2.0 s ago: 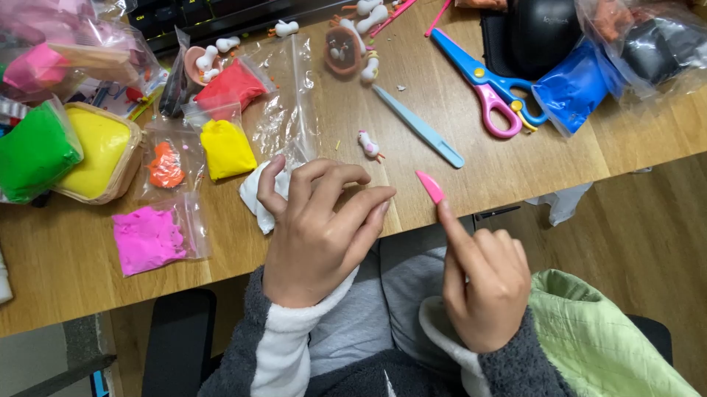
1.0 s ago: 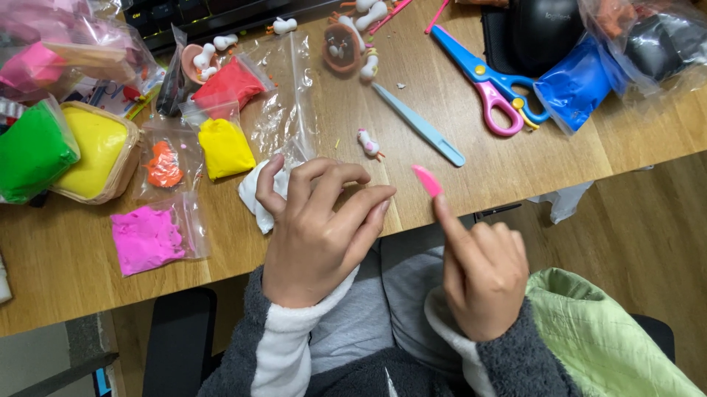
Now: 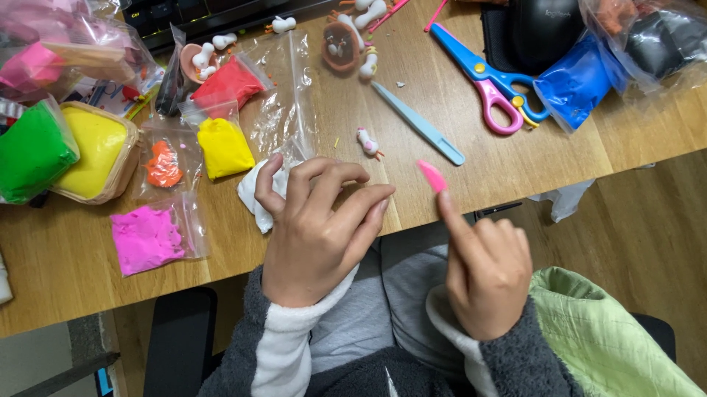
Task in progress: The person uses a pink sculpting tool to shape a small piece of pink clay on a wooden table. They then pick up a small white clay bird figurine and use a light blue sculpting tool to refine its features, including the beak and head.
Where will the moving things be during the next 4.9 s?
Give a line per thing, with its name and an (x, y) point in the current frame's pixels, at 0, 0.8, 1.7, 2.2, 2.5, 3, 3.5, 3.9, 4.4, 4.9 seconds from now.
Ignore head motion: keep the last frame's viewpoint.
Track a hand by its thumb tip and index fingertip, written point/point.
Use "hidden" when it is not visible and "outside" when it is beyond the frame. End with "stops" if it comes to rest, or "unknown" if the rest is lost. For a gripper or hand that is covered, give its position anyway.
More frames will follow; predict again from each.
pink plastic sculpting knife: (439, 185) (448, 186) (440, 186) (451, 178) (449, 180) (444, 185) (454, 179) (470, 173) (453, 179) (449, 176)
right hand: (458, 228)/(448, 193) (467, 228)/(461, 195) (467, 225)/(448, 193) (477, 218)/(461, 186) (473, 221)/(457, 187) (470, 223)/(450, 190) (477, 218)/(466, 187) (489, 215)/(483, 184) (478, 219)/(464, 186) (475, 221)/(458, 184)

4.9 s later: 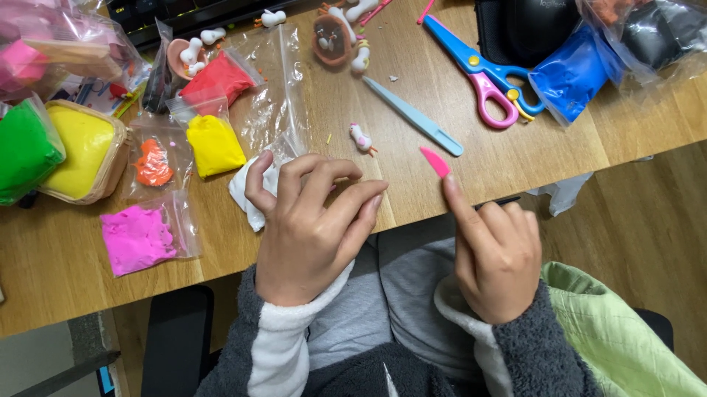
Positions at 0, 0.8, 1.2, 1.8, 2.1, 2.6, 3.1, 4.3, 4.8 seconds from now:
pink plastic sculpting knife: (443, 171) (448, 170) (448, 171) (472, 167) (457, 176) (448, 177) (455, 182) (556, 138) (553, 128)
left hand: (377, 192)/(377, 192) (378, 196)/(377, 190) (379, 195)/(378, 189) (381, 194)/(378, 190) (380, 194)/(379, 189) (380, 194)/(379, 189) (380, 194)/(379, 189) (477, 235)/(453, 180) (473, 240)/(455, 165)
right hand: (470, 216)/(452, 178) (477, 214)/(461, 178) (479, 217)/(460, 178) (493, 212)/(483, 175) (474, 219)/(466, 185) (472, 223)/(458, 186) (477, 227)/(470, 192) (569, 139)/(600, 146) (576, 122)/(567, 113)

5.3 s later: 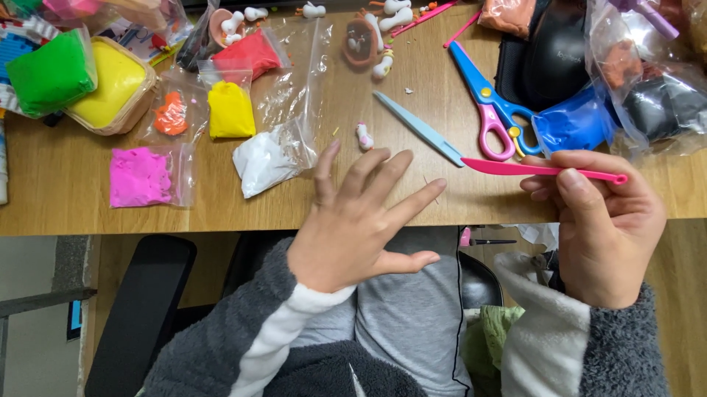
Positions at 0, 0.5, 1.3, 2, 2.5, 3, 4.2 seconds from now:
thin strand of pink clay: (432, 190) (434, 189) (423, 194) (417, 194) (421, 188) hidden (425, 197)
left hand: (437, 267)/(439, 182) (435, 262)/(429, 186) (423, 257)/(417, 185) (411, 259)/(409, 191) (416, 278)/(426, 199) (399, 274)/(408, 193) (414, 271)/(426, 185)

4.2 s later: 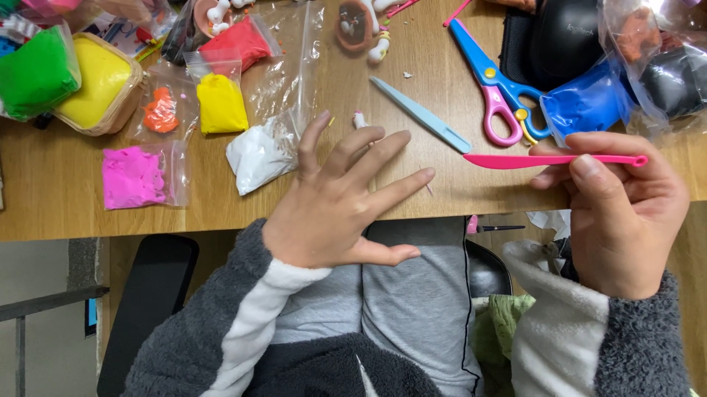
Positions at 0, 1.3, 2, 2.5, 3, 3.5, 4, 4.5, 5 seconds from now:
pink plastic sculpting knife: (555, 160) (552, 160) (553, 160) (553, 161) (553, 162) (555, 161) (538, 167) (511, 164) (503, 150)
thin strand of pink clay: (428, 186) (403, 187) (397, 191) (409, 182) (421, 174) (438, 181) (413, 180) (413, 172) (419, 168)
left hand: (418, 264)/(428, 174) (392, 272)/(392, 183) (386, 275)/(390, 191) (397, 282)/(410, 179) (430, 276)/(447, 172) (438, 262)/(441, 168) (389, 251)/(381, 177) (414, 257)/(421, 174) (421, 260)/(431, 173)
right hand: (577, 157)/(573, 144) (576, 156)/(568, 142) (577, 157)/(569, 143) (578, 158)/(572, 143) (578, 161)/(573, 142) (581, 159)/(574, 141) (563, 165)/(554, 154) (527, 167)/(530, 160) (521, 151)/(529, 142)

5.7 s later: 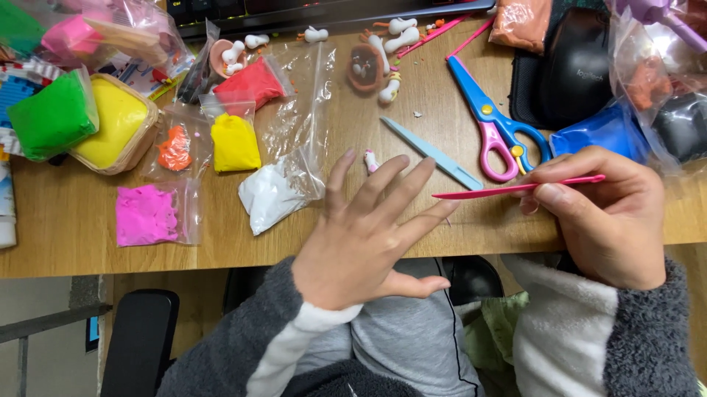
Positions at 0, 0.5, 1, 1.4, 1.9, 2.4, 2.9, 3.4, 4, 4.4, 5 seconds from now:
pink plastic sculpting knife: (519, 189) (524, 193) (534, 189) (546, 185) (541, 185) (502, 223) (510, 207) stops
thin strand of pink clay: (447, 221) (423, 222) (411, 216) (403, 213) (413, 211) (412, 216) (409, 220) (421, 213) (428, 221) (421, 219) (410, 219)
left hand: (447, 295)/(441, 211) (416, 298)/(420, 213) (394, 293)/(393, 217) (408, 318)/(412, 219) (424, 313)/(429, 217) (395, 250)/(388, 201) (409, 293)/(408, 205) (442, 308)/(448, 192) (426, 307)/(428, 208) (416, 304)/(416, 210) (405, 292)/(397, 211)
right hand: (541, 188)/(544, 178) (545, 191)/(550, 183) (557, 193)/(562, 180) (566, 193)/(577, 189) (563, 195)/(572, 187) (509, 232)/(507, 178) (542, 204)/(516, 192) stops

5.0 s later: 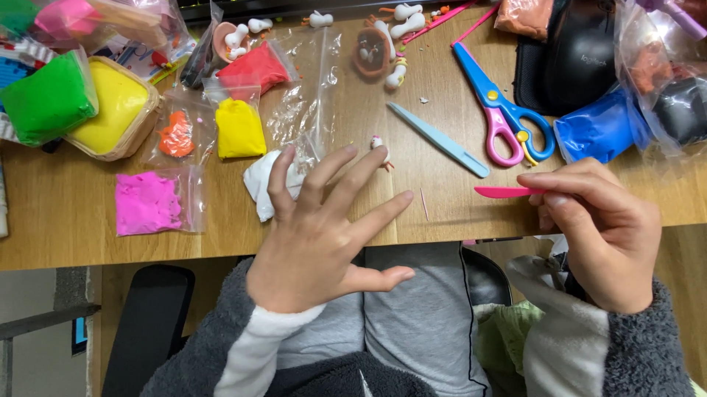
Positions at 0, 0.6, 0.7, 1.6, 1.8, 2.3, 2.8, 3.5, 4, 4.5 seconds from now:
pink plastic sculpting knife: (525, 192) (525, 193) (525, 192) (524, 192) (516, 198) (443, 210) (466, 202) (476, 203) stops
thin strand of pink clay: (423, 204) (419, 205) (418, 205) (406, 208) (405, 207) (404, 205) (409, 201) (410, 198) (397, 209) (398, 208)
left hand: (418, 277)/(409, 197) (434, 296)/(439, 201) (417, 291)/(413, 206) (406, 280)/(396, 203) (392, 259)/(378, 198) (391, 243)/(377, 192) (413, 274)/(413, 219) (420, 283)/(422, 208) (398, 274)/(389, 217) (396, 279)/(393, 214)
right hand: (551, 188)/(527, 177) (551, 189)/(527, 179) (550, 188)/(527, 177) (550, 189)/(529, 178) (541, 194)/(520, 183) (467, 204)/(455, 196) (485, 196)/(479, 188) (493, 197)/(487, 189) stops

